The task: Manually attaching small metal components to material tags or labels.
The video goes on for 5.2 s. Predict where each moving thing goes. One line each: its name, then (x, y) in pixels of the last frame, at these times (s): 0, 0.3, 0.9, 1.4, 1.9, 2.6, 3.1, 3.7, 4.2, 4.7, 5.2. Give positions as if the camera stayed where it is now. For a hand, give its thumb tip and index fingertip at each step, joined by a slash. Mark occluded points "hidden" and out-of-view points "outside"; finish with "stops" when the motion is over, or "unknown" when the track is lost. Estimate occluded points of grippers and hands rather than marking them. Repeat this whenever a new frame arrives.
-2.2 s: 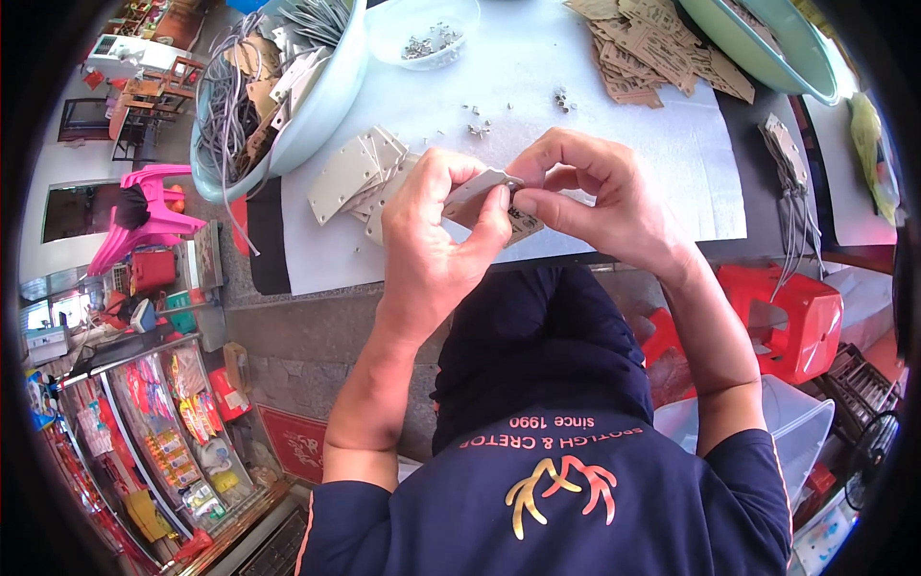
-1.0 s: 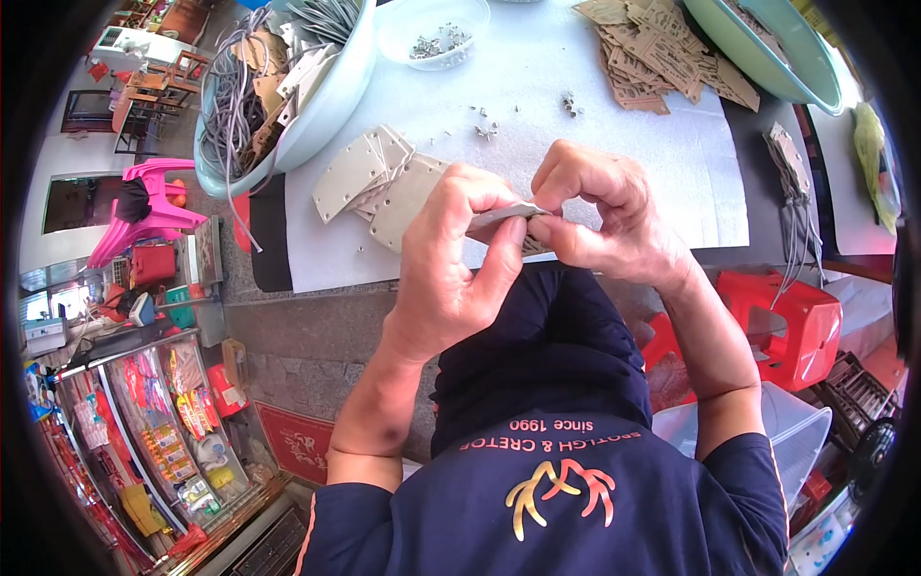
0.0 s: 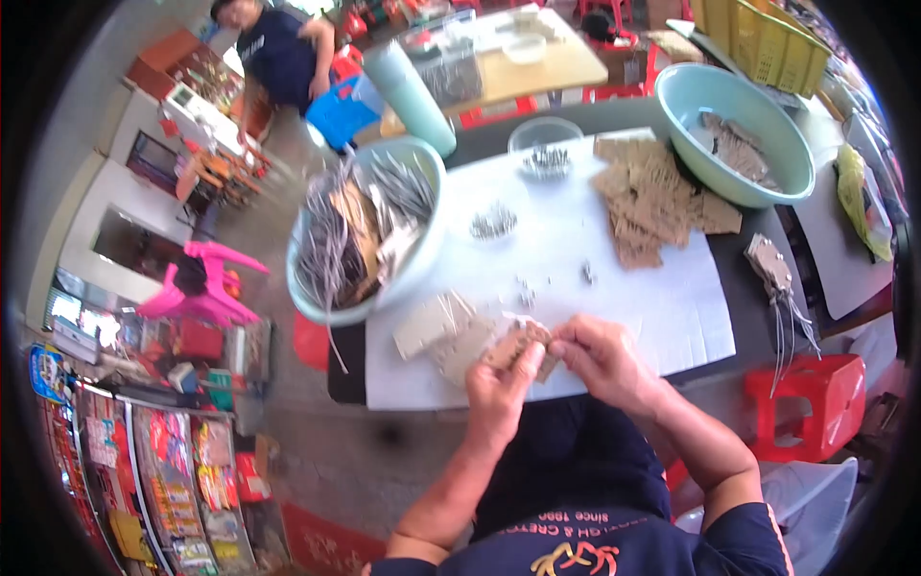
brown printed tag with grey backing and rivets: (518, 350) (523, 341) (538, 337) (523, 348) (502, 374) (496, 360) (524, 351) (534, 355) (533, 356) (528, 354) (528, 348)
left hand: (534, 350)/(536, 331) (538, 342)/(545, 327) (552, 351)/(556, 327) (533, 353)/(540, 325) (510, 377)/(517, 353) (503, 364)/(511, 340) (531, 353)/(542, 331) (541, 357)/(552, 342) (541, 359)/(555, 347) (538, 355)/(548, 337) (536, 350)/(546, 331)
right hand: (557, 348)/(554, 345) (557, 346)/(555, 336) (573, 335)/(571, 331) (561, 339)/(559, 335) (562, 280)/(563, 274) (545, 282)/(551, 278) (561, 334)/(556, 328) (570, 344)/(551, 307) (570, 350)/(551, 310) (569, 353)/(556, 297) (567, 344)/(562, 272)

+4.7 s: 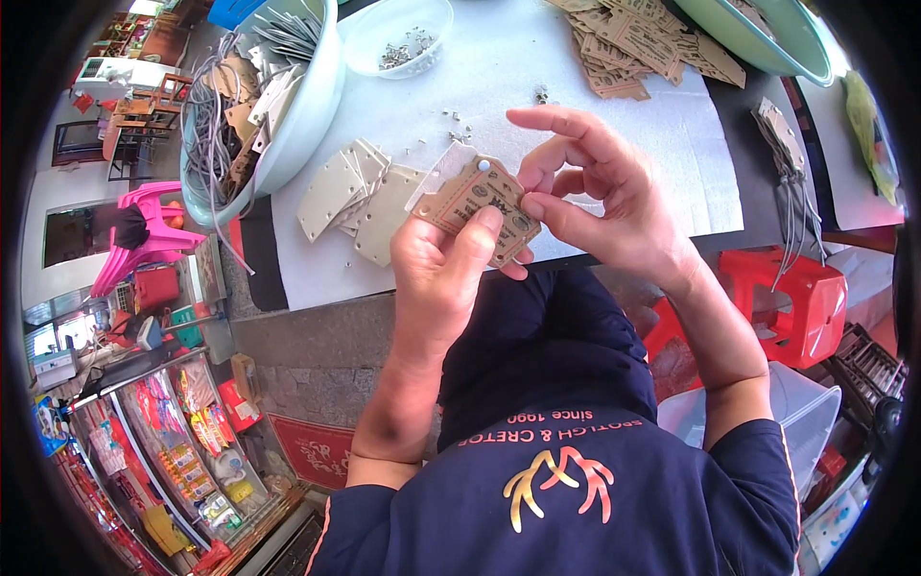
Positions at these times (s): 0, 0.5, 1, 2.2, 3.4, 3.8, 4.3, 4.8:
brown printed tag with grey backing and rivets: (478, 207) (478, 200) (462, 194) (458, 220) (472, 193) (480, 196) (478, 202) (480, 206)
left hand: (492, 209)/(506, 183) (489, 203)/(502, 176) (487, 207)/(483, 165) (478, 223)/(475, 192) (506, 194)/(508, 165) (510, 197)/(513, 177) (510, 204)/(505, 184) (513, 213)/(511, 186)
right hand: (538, 205)/(513, 124) (535, 192)/(521, 89) (520, 190)/(522, 103) (572, 102)/(577, 95) (527, 193)/(536, 183) (530, 193)/(539, 185) (525, 195)/(518, 174) (528, 203)/(526, 186)

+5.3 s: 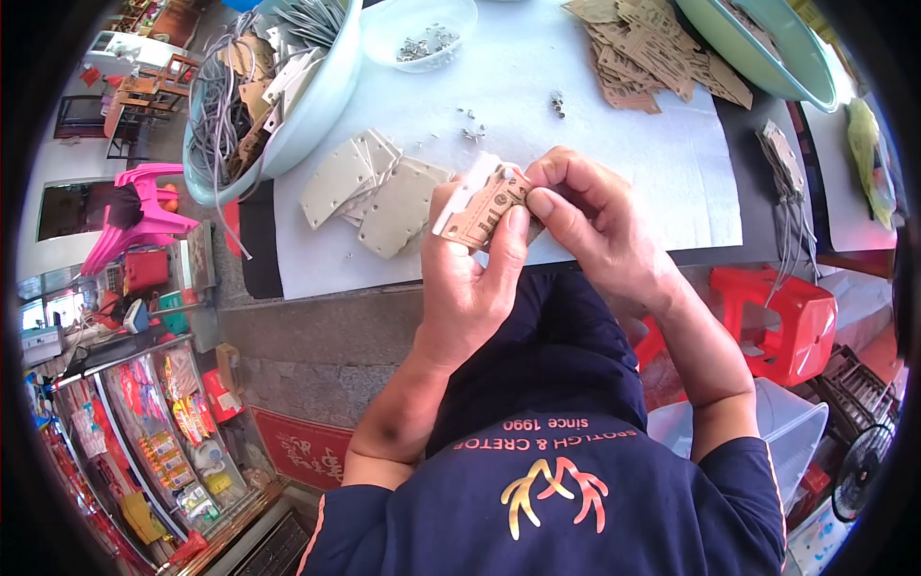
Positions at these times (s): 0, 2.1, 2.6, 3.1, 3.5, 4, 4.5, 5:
brown printed tag with grey backing and rivets: (486, 204) (372, 246) (397, 228) (413, 183) (289, 212) (322, 227) (424, 197) (429, 195)
left hand: (518, 214)/(512, 182) (407, 266)/(417, 247) (432, 248)/(450, 236) (444, 201)/(464, 192) (315, 238)/(333, 217) (351, 251)/(372, 229) (460, 222)/(474, 212) (464, 218)/(478, 211)
right hand: (537, 199)/(529, 188) (428, 133)/(432, 126) (431, 123)/(430, 116) (480, 181)/(465, 170) (509, 155)/(502, 147) (562, 104)/(562, 101) (543, 148)/(547, 141) (548, 153)/(549, 145)

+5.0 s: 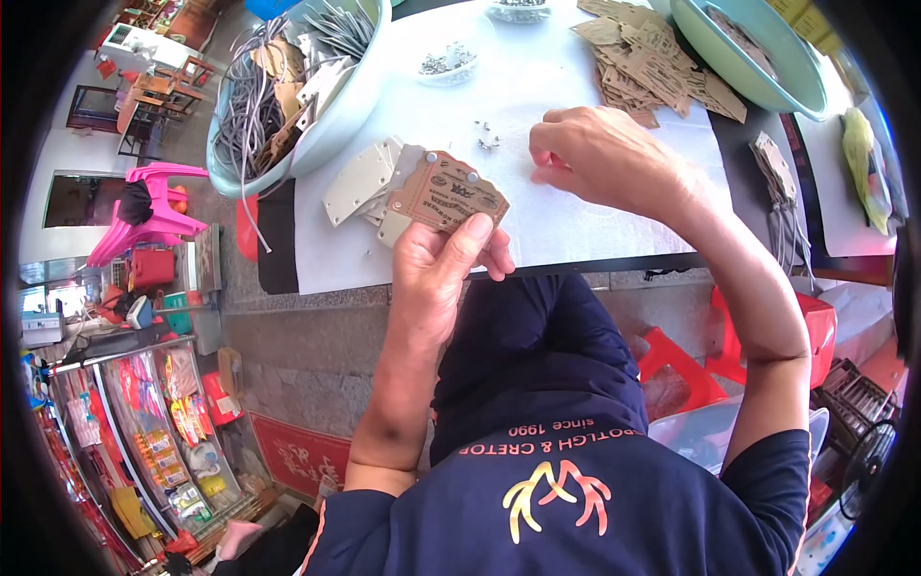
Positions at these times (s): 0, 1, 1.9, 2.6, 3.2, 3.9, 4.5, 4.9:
brown printed tag with grey backing and rivets: (449, 196) (459, 186) (464, 174) (456, 175) (455, 174) (455, 172) (459, 188) (470, 185)
left hand: (481, 218)/(492, 213) (492, 210)/(502, 203) (496, 200)/(507, 186) (491, 201)/(499, 187) (489, 198)/(498, 180) (492, 193)/(500, 175) (496, 201)/(498, 179) (507, 209)/(516, 196)
right hand: (556, 164)/(558, 157) (559, 158)/(558, 149) (523, 185)/(513, 195) (521, 195)/(508, 200) (526, 186)/(515, 206) (520, 183)/(510, 198) (523, 195)/(520, 201) (540, 206)/(540, 205)

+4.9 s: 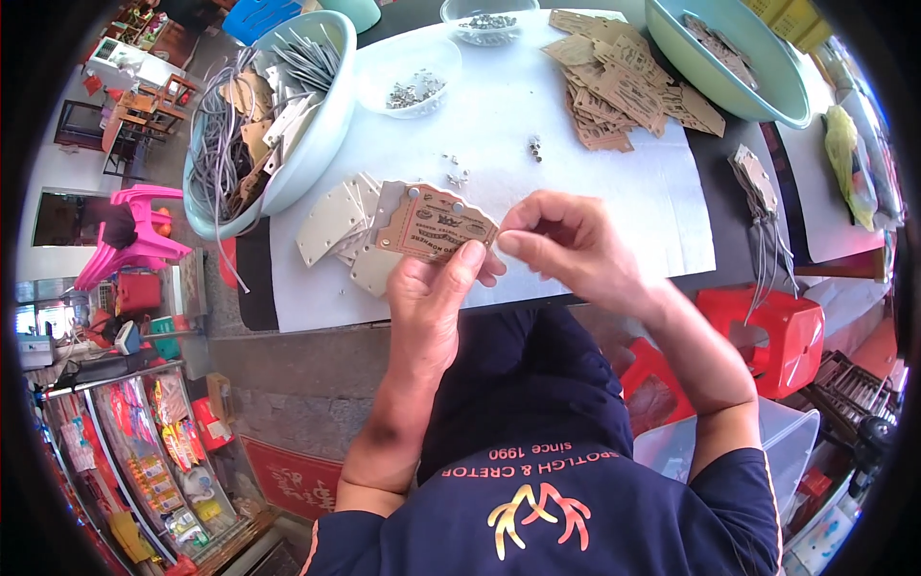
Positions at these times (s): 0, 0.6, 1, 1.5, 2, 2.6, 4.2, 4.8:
brown printed tag with grey backing and rivets: (436, 226) (444, 228) (443, 228) (438, 221) (435, 218) (438, 213) (463, 230) (476, 245)
left hand: (473, 250)/(483, 235) (467, 248)/(475, 228) (469, 250)/(478, 232) (471, 244)/(481, 234) (472, 245)/(482, 234) (470, 240)/(478, 231) (492, 245)/(495, 219) (505, 259)/(509, 234)
right hand: (508, 244)/(508, 241) (546, 136)/(546, 131) (555, 131)/(556, 127) (560, 135)/(565, 128) (560, 122)/(562, 117) (550, 144)/(557, 141) (509, 244)/(510, 229) (518, 258)/(526, 241)

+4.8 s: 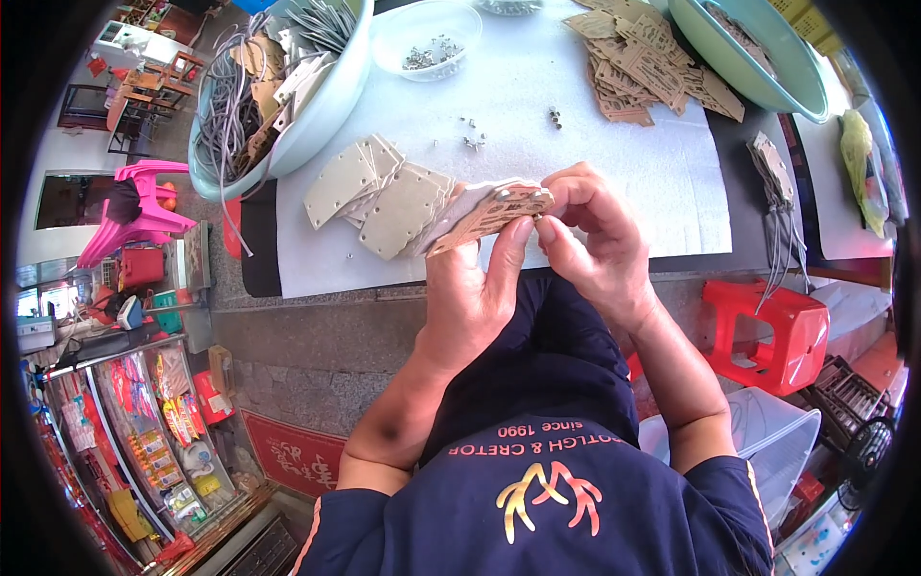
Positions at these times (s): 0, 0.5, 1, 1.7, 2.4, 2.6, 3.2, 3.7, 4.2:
brown printed tag with grey backing and rivets: (489, 215) (496, 207) (471, 182) (741, 37) stops
grey card with punched holes: hidden hidden hidden hidden hidden hidden (453, 143) (488, 200) (489, 207)
left hand: (524, 222)/(530, 196) (528, 227)/(531, 190) (496, 207)/(498, 171) (469, 213)/(477, 205) (496, 264)/(495, 253) (494, 265)/(492, 252) (455, 221)/(463, 197) (468, 204)/(488, 190) (471, 210)/(491, 198)
right hand: (537, 222)/(546, 205) (538, 224)/(543, 215) (537, 218)/(526, 224) (756, 52)/(722, 38) (379, 178)/(363, 155) (383, 185)/(359, 159) (516, 120)/(499, 149) (620, 139)/(621, 134) (667, 125)/(667, 65)

